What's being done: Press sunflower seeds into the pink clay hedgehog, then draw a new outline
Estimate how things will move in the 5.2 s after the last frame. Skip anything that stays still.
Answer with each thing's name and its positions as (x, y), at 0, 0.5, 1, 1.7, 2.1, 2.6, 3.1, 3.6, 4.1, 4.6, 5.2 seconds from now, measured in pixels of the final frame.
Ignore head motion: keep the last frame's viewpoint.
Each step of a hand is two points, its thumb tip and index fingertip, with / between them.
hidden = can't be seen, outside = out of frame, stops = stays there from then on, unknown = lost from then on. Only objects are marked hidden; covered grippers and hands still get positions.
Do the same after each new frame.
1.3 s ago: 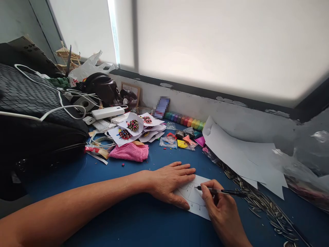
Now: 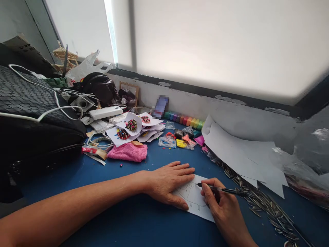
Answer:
right hand: (201, 185)/(200, 190) (201, 186)/(202, 198) (205, 183)/(206, 199) (203, 184)/(201, 191) (203, 185)/(202, 196) (206, 185)/(208, 201) (204, 184)/(205, 197) (203, 186)/(202, 196) (201, 187)/(200, 194) stops

